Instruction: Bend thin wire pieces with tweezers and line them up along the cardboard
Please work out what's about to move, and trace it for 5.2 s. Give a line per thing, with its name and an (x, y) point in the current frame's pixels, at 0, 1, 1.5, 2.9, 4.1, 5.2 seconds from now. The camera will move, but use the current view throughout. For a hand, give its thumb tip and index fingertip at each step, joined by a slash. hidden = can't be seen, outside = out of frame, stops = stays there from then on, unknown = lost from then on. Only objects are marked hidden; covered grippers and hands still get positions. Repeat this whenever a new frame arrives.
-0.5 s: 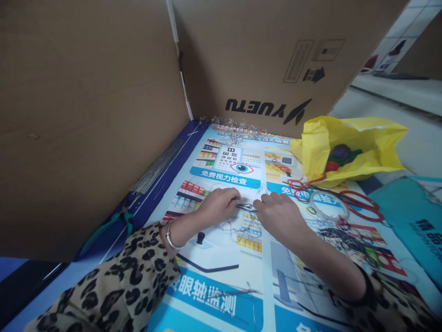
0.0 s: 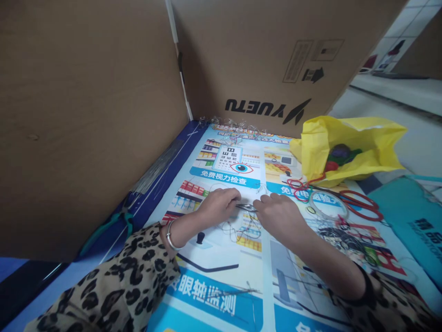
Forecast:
left hand: (233, 201)/(238, 202) (232, 201)/(237, 203) (232, 201)/(238, 204) (235, 199)/(237, 202) (236, 201)/(239, 203) (231, 191)/(233, 188)

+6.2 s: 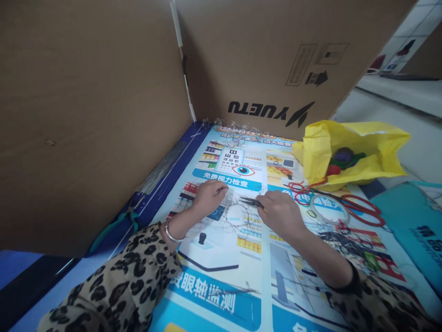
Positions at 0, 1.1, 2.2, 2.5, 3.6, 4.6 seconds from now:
yellow-handled needle-nose pliers: (256, 203) (248, 194) (248, 197) (249, 195) (250, 195) (247, 198)
left hand: (224, 190)/(228, 192) (230, 196)/(235, 195) (227, 206)/(228, 203) (228, 202)/(228, 203) (229, 209)/(232, 206) (235, 204)/(234, 202)
right hand: (261, 205)/(258, 201) (244, 198)/(244, 198) (244, 200)/(249, 204) (244, 198)/(247, 202) (244, 200)/(244, 200) (244, 202)/(245, 201)

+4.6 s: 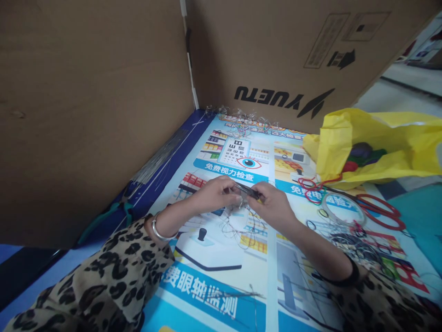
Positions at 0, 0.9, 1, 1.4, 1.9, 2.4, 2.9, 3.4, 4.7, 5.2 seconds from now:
yellow-handled needle-nose pliers: (253, 193) (241, 223) (239, 227) (238, 228) (238, 229) (238, 228) (240, 229) (239, 229) (237, 248) (234, 249)
looped thin wire figure: (239, 216) (237, 205) (237, 205) (236, 204) (237, 203) (237, 204) (237, 203) (237, 203) (240, 211) (242, 211)
left hand: (240, 199)/(239, 197) (240, 199)/(237, 201) (239, 198)/(237, 201) (236, 197)/(235, 199) (236, 196)/(236, 199) (235, 197)/(235, 199) (235, 197)/(234, 199) (234, 198)/(235, 200) (237, 203)/(235, 205) (238, 204)/(234, 206)
right hand: (250, 197)/(250, 196) (242, 224)/(240, 220) (239, 229)/(239, 224) (240, 229)/(237, 226) (240, 230)/(238, 227) (241, 230)/(238, 226) (236, 231)/(238, 225) (234, 232)/(237, 226) (242, 247)/(237, 239) (240, 236)/(241, 240)

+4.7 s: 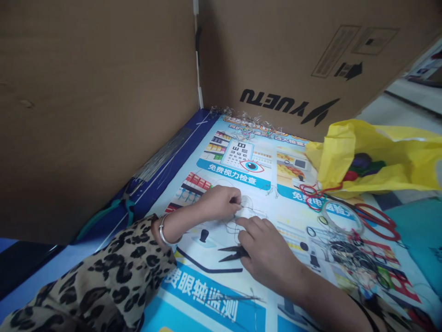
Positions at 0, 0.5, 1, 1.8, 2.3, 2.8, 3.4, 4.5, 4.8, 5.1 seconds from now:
yellow-handled needle-nose pliers: (238, 252) (236, 252) (235, 258) (237, 253) (279, 233) (295, 193) (276, 199) (259, 213) stops
looped thin wire figure: (243, 215) (245, 215) (247, 214) (246, 214) (247, 223) (249, 223) (249, 223) (246, 225) stops
right hand: (243, 251)/(239, 242) (243, 240)/(243, 244) (241, 244)/(242, 248) (240, 241)/(238, 243) (259, 229)/(255, 209) (305, 180)/(277, 187) (270, 209)/(269, 194) (262, 220)/(265, 214) stops

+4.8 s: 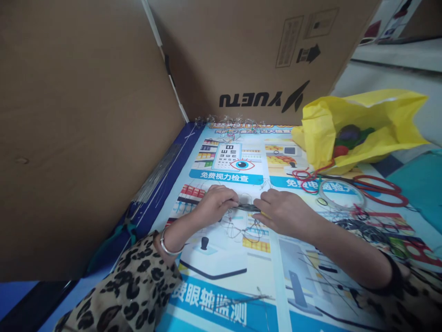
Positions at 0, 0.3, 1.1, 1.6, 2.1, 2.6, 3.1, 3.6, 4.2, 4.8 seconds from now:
looped thin wire figure: (243, 224) (242, 224) (239, 220) (236, 223) (235, 225) (234, 223) (235, 223) (234, 223) (233, 226) (232, 227)
right hand: (257, 215)/(260, 210) (257, 215)/(260, 211) (266, 207)/(263, 201) (261, 210)/(264, 208) (262, 210)/(263, 210) stops

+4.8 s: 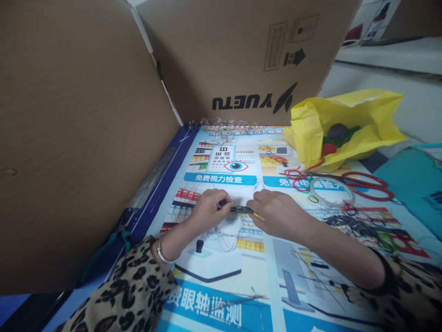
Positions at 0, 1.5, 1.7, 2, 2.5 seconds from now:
yellow-handled needle-nose pliers: (247, 210) (252, 131) (255, 131) (261, 118) (275, 166)
colored bent wire piece: (225, 137) (232, 142) (232, 143) (235, 143) (231, 159)
small colored bent wire piece: hidden (246, 126) (248, 125) (254, 112) (260, 151)
left hand: (229, 204)/(229, 206) (221, 148)/(222, 143) (221, 149)/(221, 146) (226, 140)/(223, 142) (244, 174)/(236, 174)
right hand: (254, 212)/(255, 212) (249, 137)/(251, 127) (252, 138)/(253, 134) (260, 129)/(260, 123) (271, 181)/(263, 166)

